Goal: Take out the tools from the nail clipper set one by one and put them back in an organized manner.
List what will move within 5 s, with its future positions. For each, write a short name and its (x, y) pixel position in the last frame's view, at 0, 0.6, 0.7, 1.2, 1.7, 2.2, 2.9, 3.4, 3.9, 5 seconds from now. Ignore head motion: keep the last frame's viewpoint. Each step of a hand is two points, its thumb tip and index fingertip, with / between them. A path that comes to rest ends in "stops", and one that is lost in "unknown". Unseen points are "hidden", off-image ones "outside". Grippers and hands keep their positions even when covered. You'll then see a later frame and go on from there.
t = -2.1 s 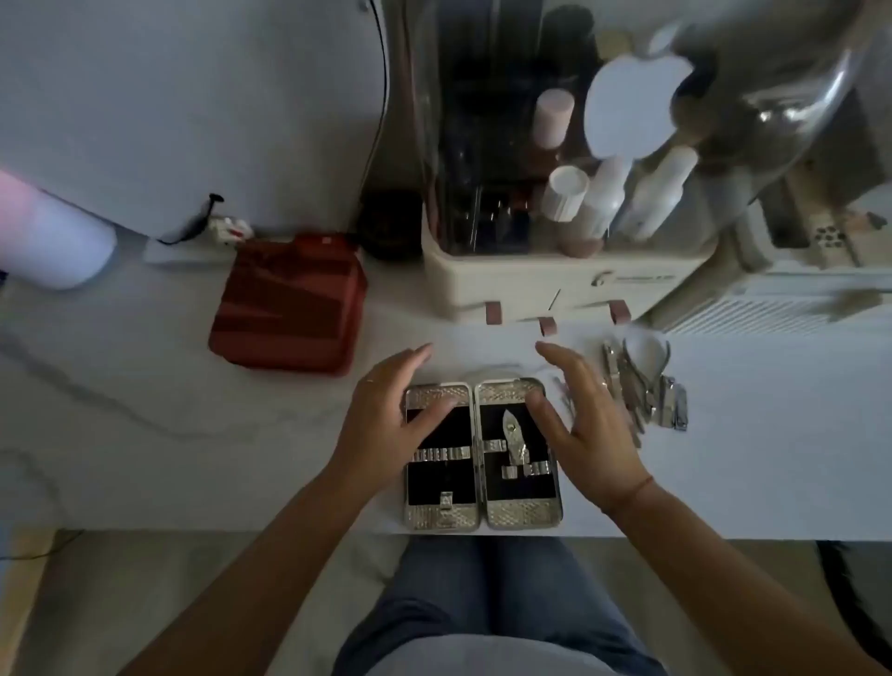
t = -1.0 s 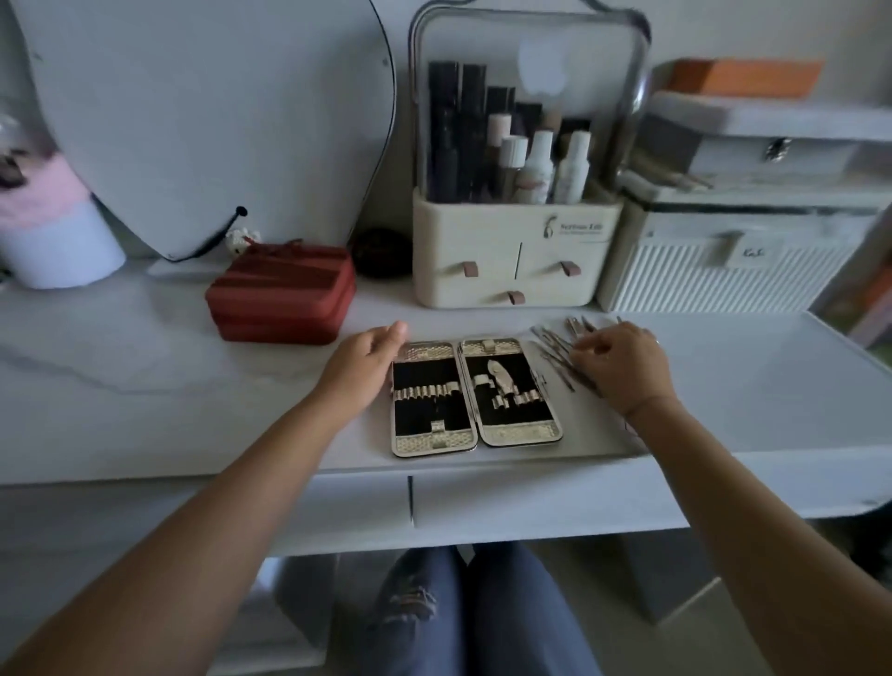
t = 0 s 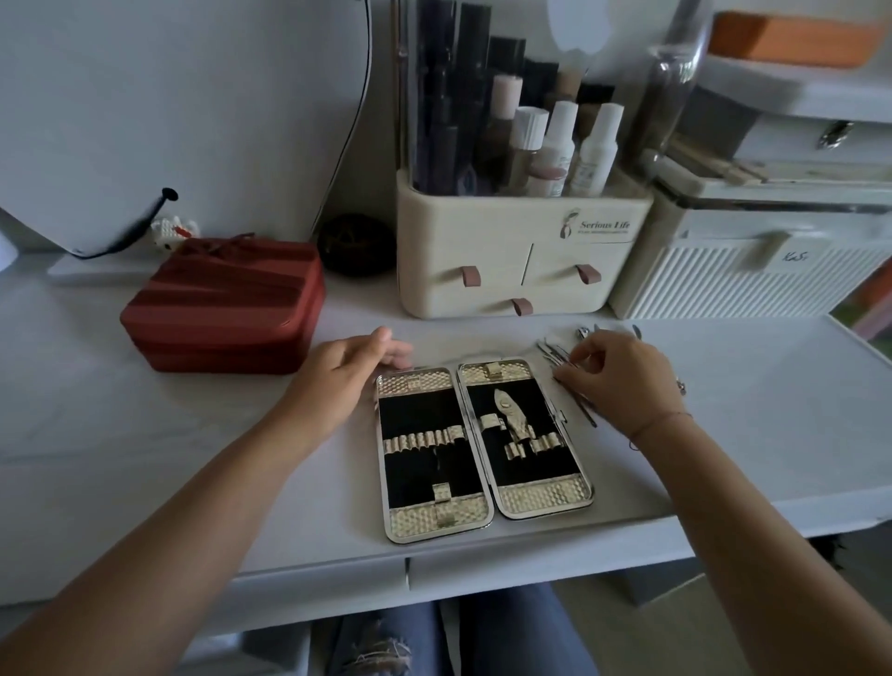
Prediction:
flat metal nail file: hidden (579, 348) (567, 345) (452, 366) (573, 365) (580, 357) (451, 366) (445, 426) (442, 445) (450, 461)
left hand: (385, 328)/(412, 349) (387, 329)/(415, 348) (389, 329)/(416, 347) (388, 375)/(402, 353) (390, 372)/(404, 356) (389, 372)/(405, 358) (388, 373)/(409, 354) (398, 376)/(408, 361) (403, 376)/(404, 369) (401, 379)/(402, 373)
right hand: (557, 363)/(570, 361) (582, 335)/(580, 348) (565, 332)/(559, 342) (450, 332)/(447, 303) (567, 339)/(563, 338) (574, 321)/(568, 336) (461, 331)/(454, 301) (453, 357)/(440, 348) (438, 365)/(426, 365) (478, 348)/(482, 346)

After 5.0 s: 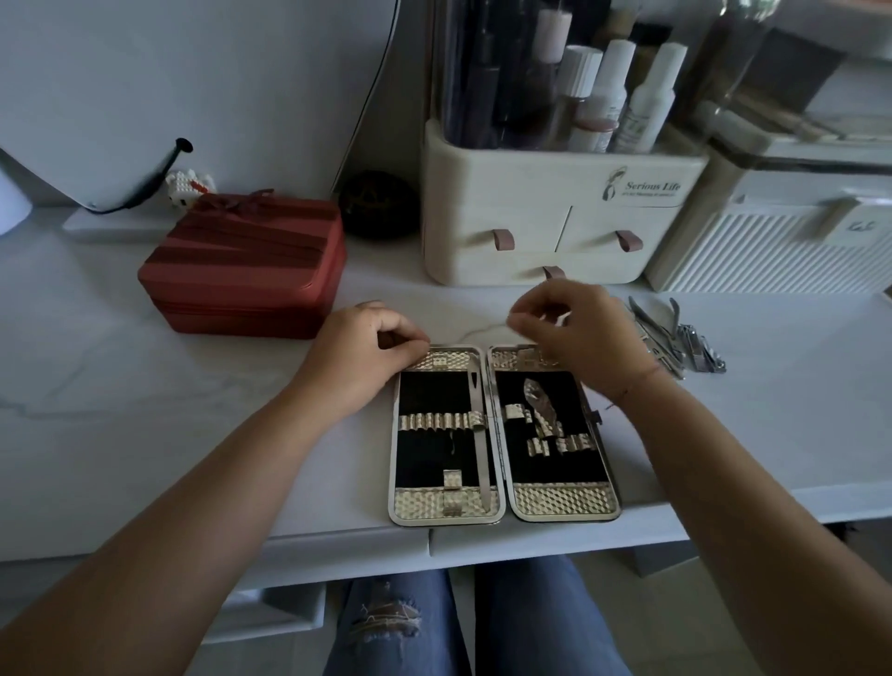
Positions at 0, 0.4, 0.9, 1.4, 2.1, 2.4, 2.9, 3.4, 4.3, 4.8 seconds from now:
slant-tipped metal cuticle knife: hidden hidden hidden (624, 340) (408, 369) (407, 372) (404, 379) (404, 378) (398, 368) (410, 368)
left hand: (425, 347)/(427, 341) (420, 343)/(424, 342) (418, 340)/(422, 340) (418, 337)/(419, 337) (404, 330)/(411, 323) (404, 331)/(409, 322) (390, 334)/(405, 324) (395, 342)/(404, 323) (405, 361)/(407, 314) (404, 362)/(400, 312)
right hand: (508, 317)/(512, 315) (593, 329)/(620, 340) (601, 319)/(625, 329) (600, 300)/(605, 310) (413, 328)/(412, 320) (413, 333)/(408, 327) (426, 337)/(395, 331) (407, 345)/(398, 339) (399, 351)/(410, 369) (381, 331)/(401, 353)

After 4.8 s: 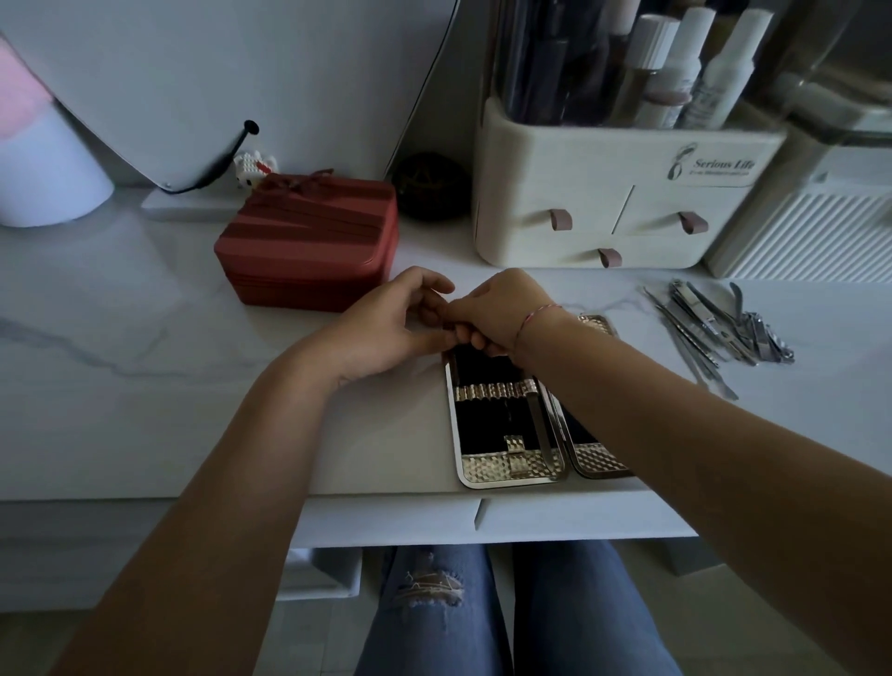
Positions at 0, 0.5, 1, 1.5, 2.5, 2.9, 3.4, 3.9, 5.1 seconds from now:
slant-tipped metal cuticle knife: (464, 345) (475, 346) (470, 353) (474, 390) (477, 399) stops
slim pointed metal pick: hidden hidden hidden hidden hidden (696, 341) (480, 350) (456, 347) (414, 355)
left hand: (457, 339)/(455, 290) (460, 341)/(464, 315) (458, 339)/(464, 314) (458, 340)/(462, 317) (456, 341)/(466, 322) (457, 339)/(464, 320) (451, 329)/(464, 317) (451, 329)/(459, 314) (455, 329)/(447, 311)
right hand: (436, 308)/(456, 329) (468, 310)/(465, 299) (468, 317)/(461, 305) (471, 330)/(454, 338) (680, 323)/(684, 327) (690, 305)/(688, 317) (475, 321)/(466, 300) (459, 315)/(452, 305) (467, 312)/(459, 308)

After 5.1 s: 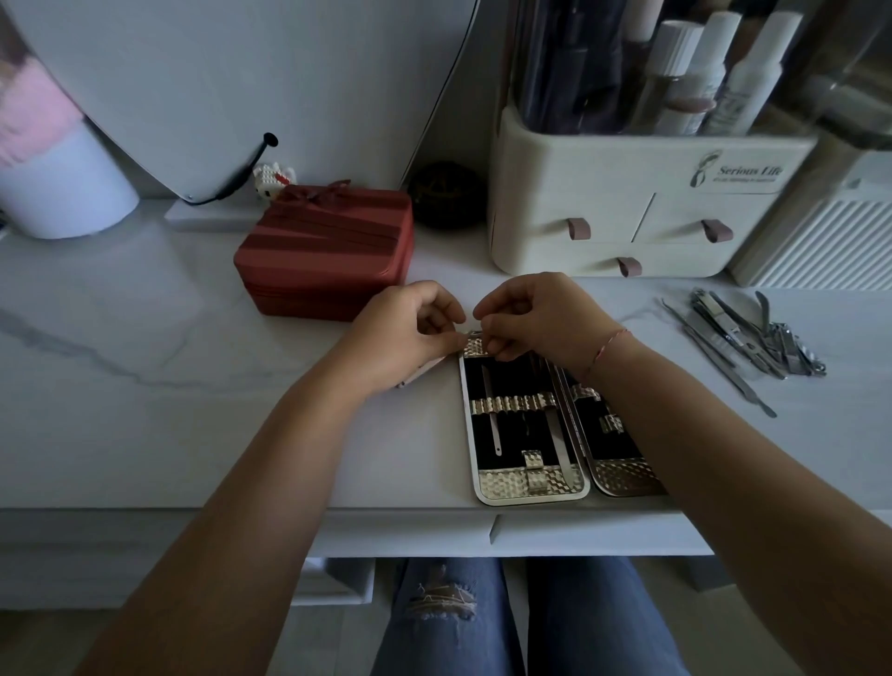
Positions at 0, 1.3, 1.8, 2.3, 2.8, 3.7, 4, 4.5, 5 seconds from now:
slim pointed metal pick: (429, 365) (476, 360) (472, 371) (474, 395) (474, 398) stops
thin metal ear pick: hidden hidden hidden hidden hidden (689, 323) (680, 322) (661, 328) (640, 313)
right hand: (482, 323)/(475, 319) (472, 321)/(474, 315) (491, 327)/(467, 321) (490, 344)/(462, 344) (494, 350)/(462, 348) (694, 314)/(695, 319) (674, 302)/(685, 328) (646, 312)/(675, 325) (636, 289)/(645, 296)

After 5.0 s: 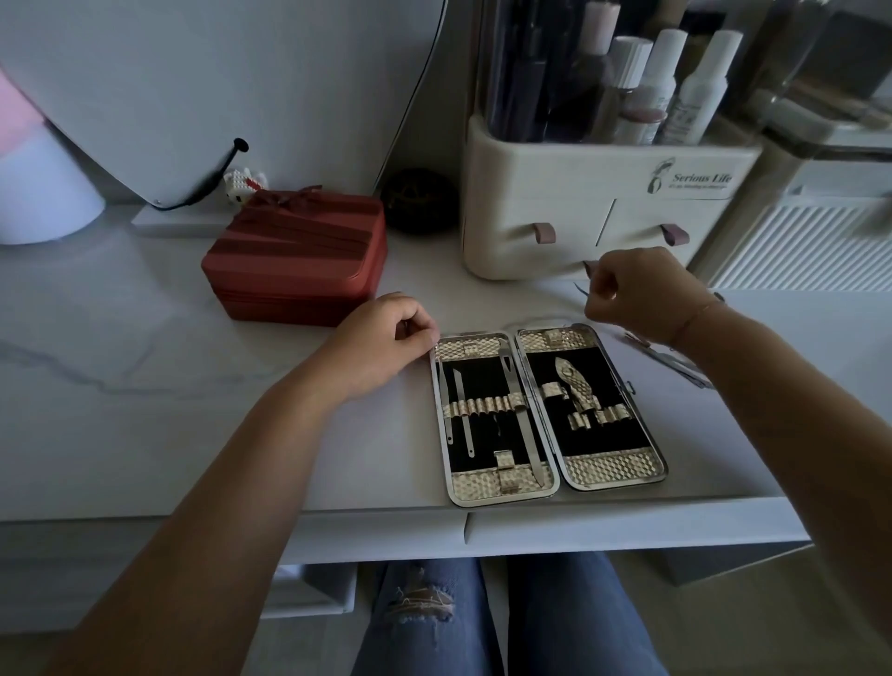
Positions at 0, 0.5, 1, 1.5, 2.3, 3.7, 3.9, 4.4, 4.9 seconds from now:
thin metal ear pick: (605, 314) (587, 296) (500, 343) (502, 351) (504, 366) (501, 379) (506, 378) (503, 391) (503, 393)
right hand: (601, 291)/(610, 297) (567, 270)/(557, 245) (495, 310)/(487, 292) (494, 318)/(485, 304) (510, 320)/(492, 316) (495, 335)/(486, 335) (500, 333)/(491, 328) (531, 359)/(495, 334) (533, 345)/(506, 341)

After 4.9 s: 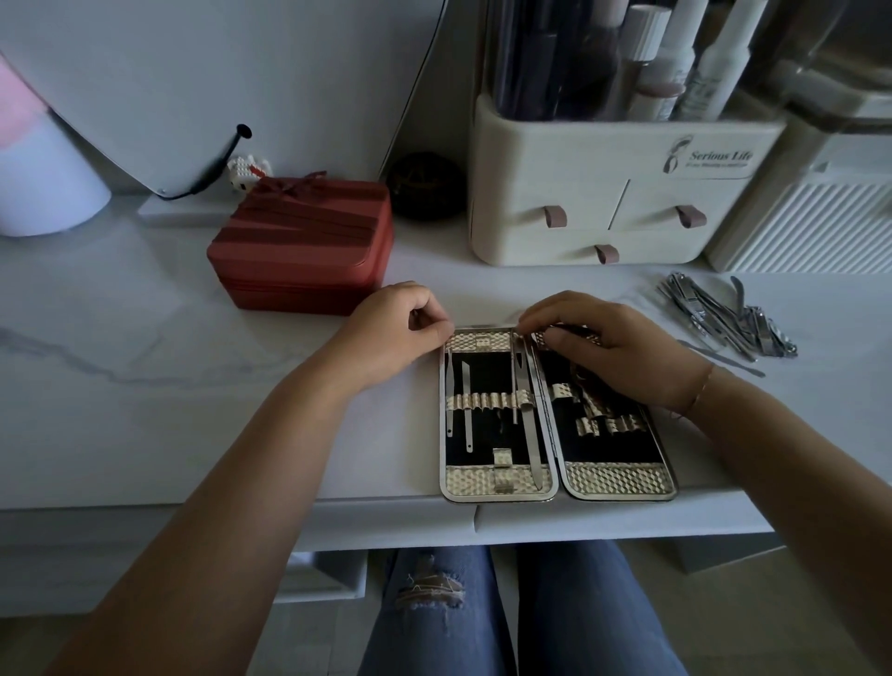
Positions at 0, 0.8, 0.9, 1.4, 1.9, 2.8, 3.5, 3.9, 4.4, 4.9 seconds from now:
thin metal ear pick: (513, 381) (515, 402) (516, 405) (519, 413) stops
spade-tipped metal cuticle pusher: (677, 344) (677, 344) (677, 344) (677, 344) (671, 336) (501, 337) (495, 347) (476, 354) (474, 360) (459, 346)
right hand: (544, 332)/(516, 328) (540, 370)/(500, 355) (538, 375)/(500, 359) (654, 331)/(660, 318) (655, 325)/(667, 335) (498, 312)/(494, 289) (490, 316)/(486, 299) (475, 320)/(473, 304) (470, 325)/(467, 320) (467, 297)/(463, 294)

